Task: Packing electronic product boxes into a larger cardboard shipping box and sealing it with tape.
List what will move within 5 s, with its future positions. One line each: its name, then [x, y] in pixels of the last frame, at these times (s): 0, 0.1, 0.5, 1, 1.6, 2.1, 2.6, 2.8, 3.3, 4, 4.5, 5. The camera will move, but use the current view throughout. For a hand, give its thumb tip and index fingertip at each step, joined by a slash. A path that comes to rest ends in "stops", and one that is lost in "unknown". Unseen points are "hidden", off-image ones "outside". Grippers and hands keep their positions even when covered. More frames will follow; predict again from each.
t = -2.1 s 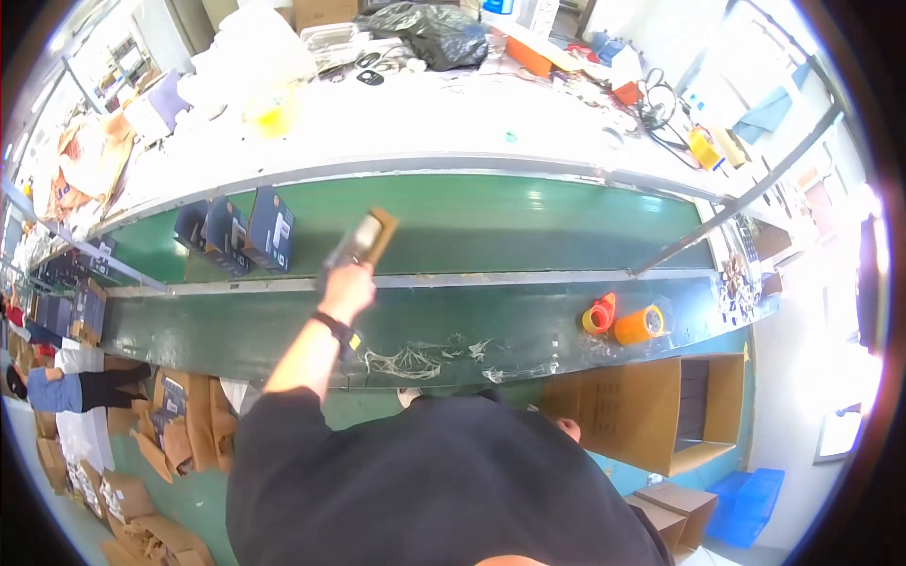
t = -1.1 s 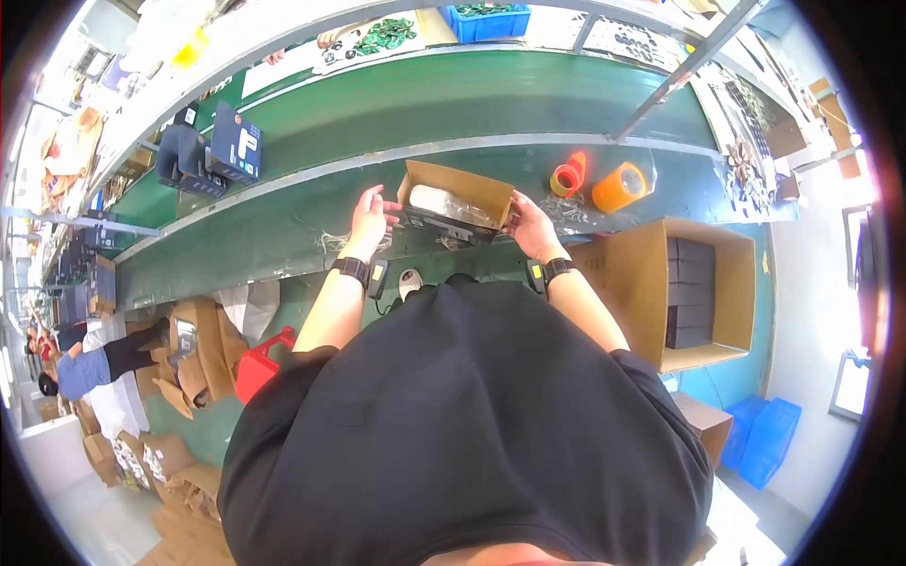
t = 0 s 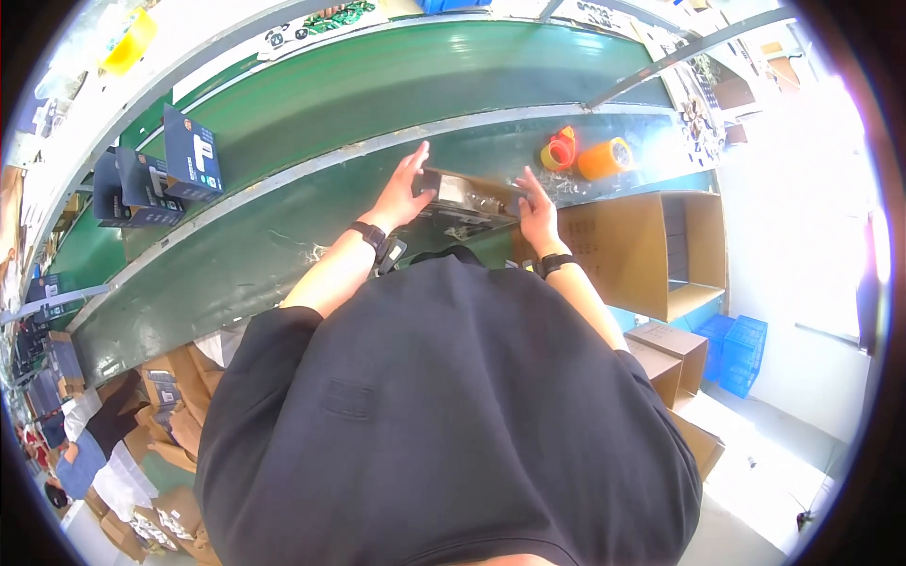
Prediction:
dark blue product box: [470, 201] [469, 203] [467, 202] [467, 208] [684, 208] [675, 286] hidden hidden hidden hidden hidden hidden
dark blue product box: [191, 156] [191, 156] [191, 156] [191, 156] [191, 156] [191, 156] [191, 156] [191, 156] [220, 139] [353, 189] [393, 205] [381, 220]
left hand: [433, 190]/[431, 153] [426, 196]/[438, 163] [437, 208]/[445, 172] [441, 212]/[457, 177] [413, 215]/[417, 204] [486, 250]/[479, 243] [487, 259]/[478, 258] [431, 260]/[421, 263] [220, 175]/[193, 160] [418, 193]/[407, 190] [325, 203]/[319, 188] [344, 240]/[346, 203]
right hand: [521, 204]/[517, 177] [522, 213]/[507, 186] [502, 226]/[505, 189] [493, 230]/[502, 191] [677, 257]/[710, 248] [689, 272]/[680, 280] [636, 309]/[625, 315] [651, 272]/[643, 279] [699, 267]/[696, 261] [496, 205]/[487, 186] [439, 200]/[437, 202] [433, 227]/[407, 189]

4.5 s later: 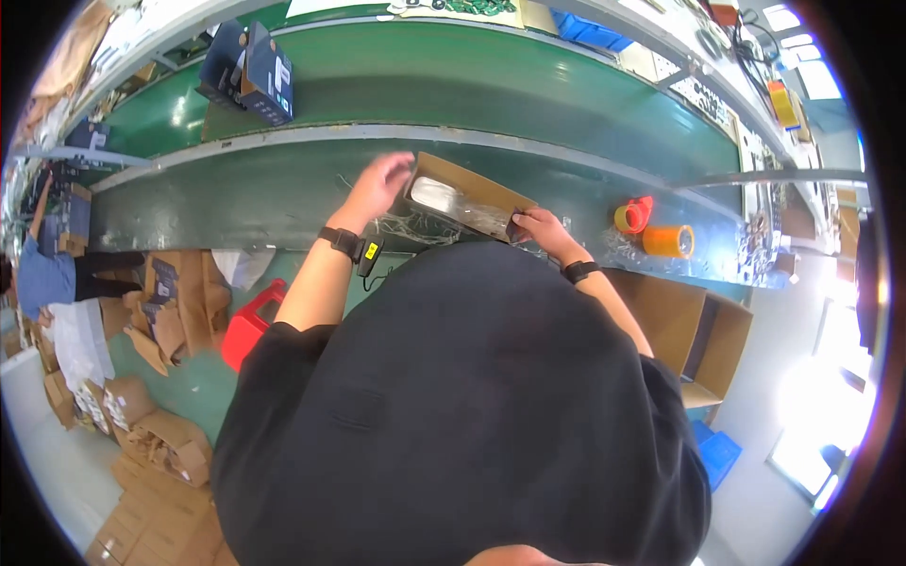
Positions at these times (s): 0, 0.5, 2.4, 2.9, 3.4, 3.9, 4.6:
dark blue product box: [464, 202] [451, 211] [744, 352] [690, 388] [663, 378] [658, 377] hidden
dark blue product box: [265, 75] [265, 75] [292, 84] [361, 126] [481, 183] [525, 196] [522, 196]
left hand: [411, 174]/[411, 157] [415, 216]/[432, 183] [295, 86]/[292, 85] [381, 115]/[371, 112] [502, 177]/[500, 175] [555, 203]/[551, 198] [453, 165]/[455, 155]
right hand: [515, 218]/[511, 218] [501, 240]/[493, 195] [733, 384]/[733, 384] [719, 392]/[711, 391] [665, 371]/[670, 381] [643, 367]/[637, 374] [725, 355]/[726, 354]

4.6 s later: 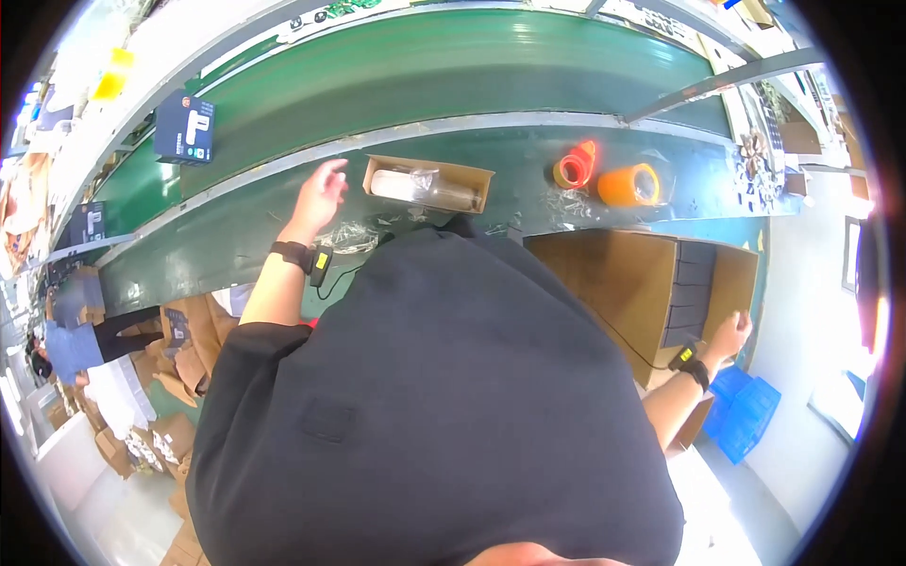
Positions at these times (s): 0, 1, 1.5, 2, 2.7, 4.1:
dark blue product box: [428, 185] [447, 188] [448, 183] [456, 184] [492, 176] [492, 170]
dark blue product box: [184, 127] [184, 127] [184, 127] [184, 127] [205, 123] [360, 235]
left hand: [343, 176]/[347, 164] [410, 198]/[419, 165] [411, 192]/[422, 163] [277, 156]/[271, 145] [206, 136]/[209, 132] [314, 239]/[321, 219]
right hand: [731, 326]/[733, 325] [479, 213]/[484, 174] [476, 211]/[469, 178] [491, 215]/[486, 178] [509, 226]/[541, 191] [421, 237]/[389, 211]

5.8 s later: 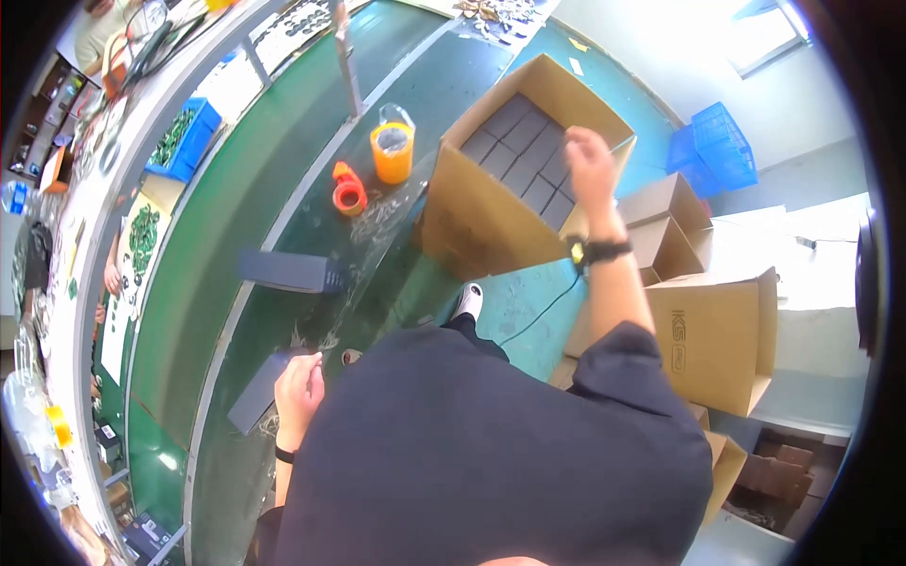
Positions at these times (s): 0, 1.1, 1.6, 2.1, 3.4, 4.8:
orange-red tape dispenser: [348, 191] [348, 191] [348, 191] [348, 191] [487, 140] [498, 185]
left hand: [318, 368]/[321, 357] [511, 196]/[528, 158] [519, 139]/[514, 119] [532, 204]/[523, 175] [509, 221]/[500, 197] [483, 204]/[482, 203]
right hand: [564, 147]/[568, 136] [602, 163]/[613, 150] [521, 208]/[536, 186] [538, 187]/[540, 185] [494, 148]/[478, 132] [498, 185]/[498, 172]

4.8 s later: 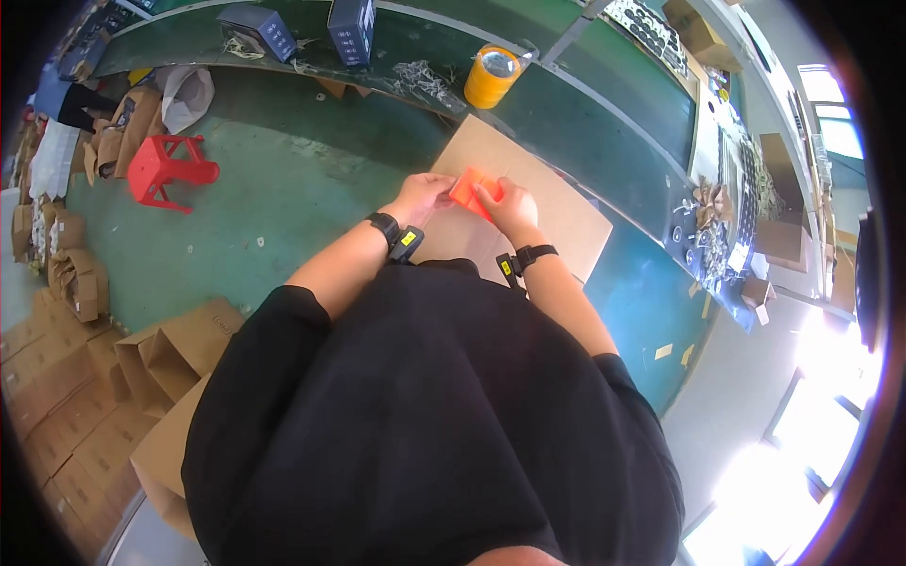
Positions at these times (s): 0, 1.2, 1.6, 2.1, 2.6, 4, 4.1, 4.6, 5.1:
large cardboard shipping box: [517, 205] [517, 205] [517, 205] [517, 205] [499, 224] [497, 235] [489, 230] [481, 229] [485, 264]
orange-red tape dispenser: [477, 192] [516, 213] [529, 228] [531, 230] [529, 231] [593, 268] [630, 258] [592, 228] [521, 363]
left hand: [452, 179]/[456, 181] [408, 155]/[408, 155] [350, 138]/[349, 139] [421, 192]/[417, 193] [431, 162]/[419, 172] [404, 218]/[371, 208] [404, 249]/[378, 254] [447, 266]/[437, 270] [443, 213]/[429, 202]
right hand: [474, 187]/[497, 195] [515, 211]/[536, 217] [529, 228]/[551, 235] [535, 238]/[552, 242] [528, 236]/[547, 238] [595, 262]/[600, 265] [628, 245]/[629, 248] [593, 204]/[584, 213] [531, 341]/[530, 352]

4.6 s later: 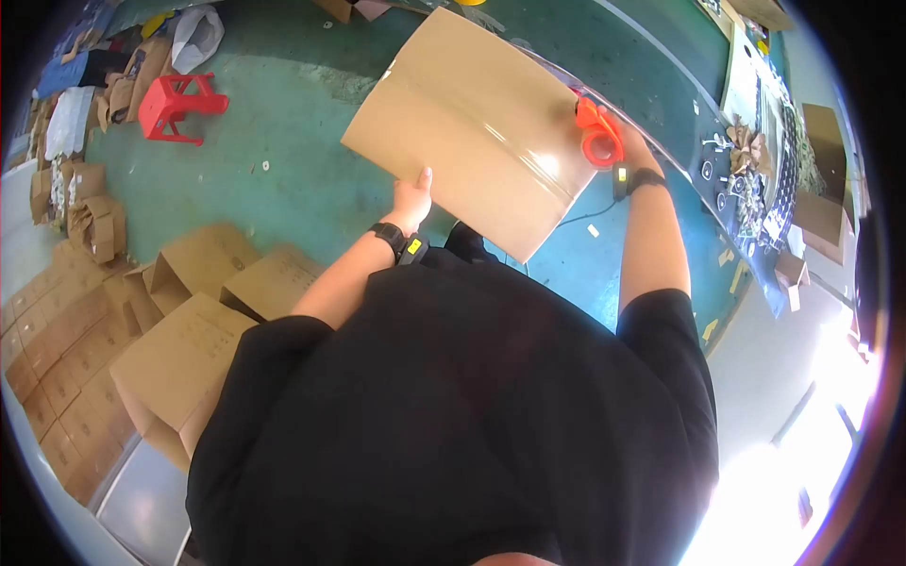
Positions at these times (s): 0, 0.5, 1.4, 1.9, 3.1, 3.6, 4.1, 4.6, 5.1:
large cardboard shipping box: [470, 130] [469, 164] [454, 161] [454, 161] [475, 177] [470, 173] [465, 174] [470, 165] [463, 187]
orange-red tape dispenser: [599, 134] [510, 283] [437, 208] [472, 210] [517, 237] [587, 316] [514, 249] [527, 303] [527, 275]
left hand: [428, 167]/[422, 175] [421, 107]/[410, 99] [404, 178]/[418, 188] [370, 98]/[375, 103] [423, 93]/[429, 114] [435, 92]/[421, 102] [400, 94]/[392, 90] [465, 223]/[482, 175] [501, 285]/[519, 258]
right hand: [600, 108]/[592, 121] [520, 262]/[521, 276] [431, 204]/[460, 200] [465, 207]/[504, 222] [516, 234]/[539, 243] [583, 308]/[600, 324] [519, 232]/[524, 237] [538, 286]/[537, 298] [567, 257]/[539, 246]

